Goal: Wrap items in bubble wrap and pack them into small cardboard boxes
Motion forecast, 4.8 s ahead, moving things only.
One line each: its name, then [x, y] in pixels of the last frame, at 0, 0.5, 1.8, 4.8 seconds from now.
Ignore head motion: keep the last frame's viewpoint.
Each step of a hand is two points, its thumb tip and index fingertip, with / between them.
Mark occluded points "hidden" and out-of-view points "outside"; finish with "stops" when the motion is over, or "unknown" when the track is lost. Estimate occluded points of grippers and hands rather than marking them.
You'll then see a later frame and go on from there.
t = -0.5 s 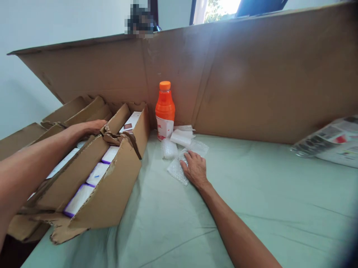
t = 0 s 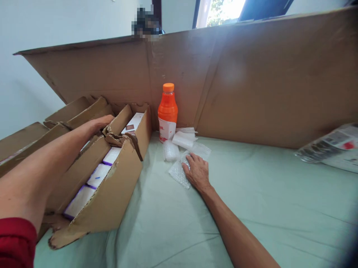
clear flat bubble wrap sheet: [185, 167] [185, 168] [179, 176] [179, 176]
rolled white bubble wrap strip: hidden [103, 104] hidden [202, 144]
left hand: [124, 118]/[120, 118] [95, 109]/[94, 112] unknown
right hand: [184, 163]/[185, 157] [185, 161]/[186, 154] [181, 160]/[182, 152] [179, 151]/[181, 140]

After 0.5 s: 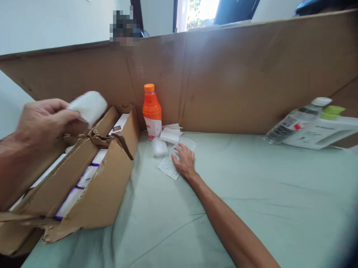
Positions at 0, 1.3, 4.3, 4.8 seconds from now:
clear flat bubble wrap sheet: [173, 162] [168, 169] stops
rolled white bubble wrap strip: [88, 107] hidden [188, 138] [188, 138]
right hand: [172, 155]/[173, 148] [169, 155]/[170, 147] [167, 147]/[169, 137] [167, 148]/[168, 137]

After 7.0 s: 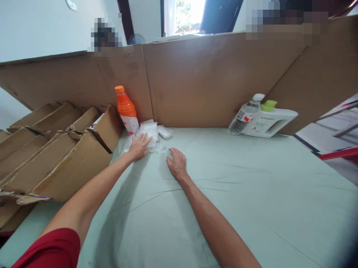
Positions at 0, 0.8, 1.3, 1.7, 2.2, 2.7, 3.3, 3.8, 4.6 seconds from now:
cardboard box of purple-edged white packs: [70, 170] [70, 165] [96, 206] [126, 197] [185, 174] [183, 167] [182, 167] [178, 167] [171, 155]
clear flat bubble wrap sheet: [144, 158] [144, 158] [144, 158] [144, 158] [144, 158] [135, 161] [128, 185] [116, 225] [122, 215]
folded white bubble wrap piece: [149, 132] [135, 137] stops
left hand: [146, 151]/[152, 138] [57, 175]/[66, 158] outside [93, 235]/[92, 212] [154, 195]/[151, 172] [135, 179]/[139, 167] [107, 210]/[111, 210] [142, 194]/[139, 170] [112, 220]/[113, 200]
right hand: [169, 157]/[168, 149] [168, 152]/[168, 148] [136, 217]/[139, 185] [147, 222]/[154, 192] [196, 198]/[206, 183] [190, 194]/[200, 184] [188, 193]/[199, 185] [190, 193]/[199, 185] [148, 233]/[150, 215]

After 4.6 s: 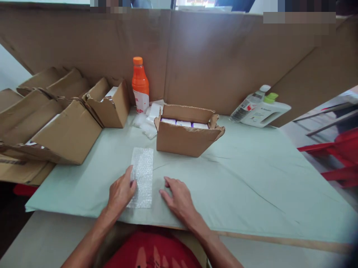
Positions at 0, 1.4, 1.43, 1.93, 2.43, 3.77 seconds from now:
cardboard box of purple-edged white packs: [186, 132] [169, 137] [169, 137] [171, 139] stops
clear flat bubble wrap sheet: [142, 177] [182, 179] [182, 179] [182, 182] [182, 186] [173, 129]
left hand: [133, 181]/[131, 167] [149, 161]/[142, 146] [147, 163]/[139, 148] [161, 181]/[164, 183] [160, 183]/[163, 179] unknown
right hand: [164, 189]/[165, 178] [192, 156]/[192, 149] [192, 157]/[193, 149] [203, 193]/[198, 185] [204, 188]/[206, 184] [190, 120]/[193, 127]

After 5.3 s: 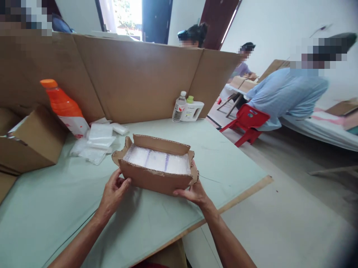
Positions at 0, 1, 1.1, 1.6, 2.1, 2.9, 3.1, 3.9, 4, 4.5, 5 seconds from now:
cardboard box of purple-edged white packs: [158, 167] [205, 123] [208, 120] stops
cardboard box with white carton: [31, 140] [31, 140] [31, 140] [31, 140] [25, 134] [9, 175] outside [115, 166] [118, 158] [120, 160] hidden
rolled white bubble wrap strip: [120, 129] [120, 129] [120, 129] [120, 129] [120, 129] [120, 129] [120, 129] [120, 129] [120, 129] [120, 129] [156, 135]
left hand: [133, 176]/[130, 168] [156, 189]/[160, 177] [156, 188]/[160, 176] [159, 230]/[163, 215] [18, 138]/[15, 132] outside outside [93, 202]/[88, 188] [100, 187]/[96, 177] [98, 185]/[92, 178] unknown

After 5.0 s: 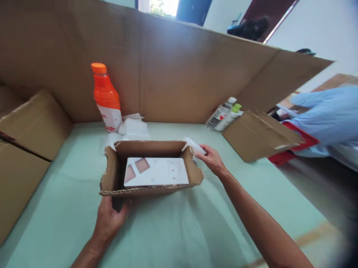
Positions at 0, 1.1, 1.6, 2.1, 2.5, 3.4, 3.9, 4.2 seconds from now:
rolled white bubble wrap strip: [195, 147] [202, 204] [202, 204] [201, 212] [203, 216] [211, 241] [211, 245] [206, 232]
right hand: [194, 153]/[193, 147] [191, 179]/[189, 168] [221, 213]/[213, 204] [204, 204]/[203, 201] [199, 199]/[198, 195] [209, 207]/[207, 205] [210, 209]/[210, 210] [203, 201]/[202, 200]

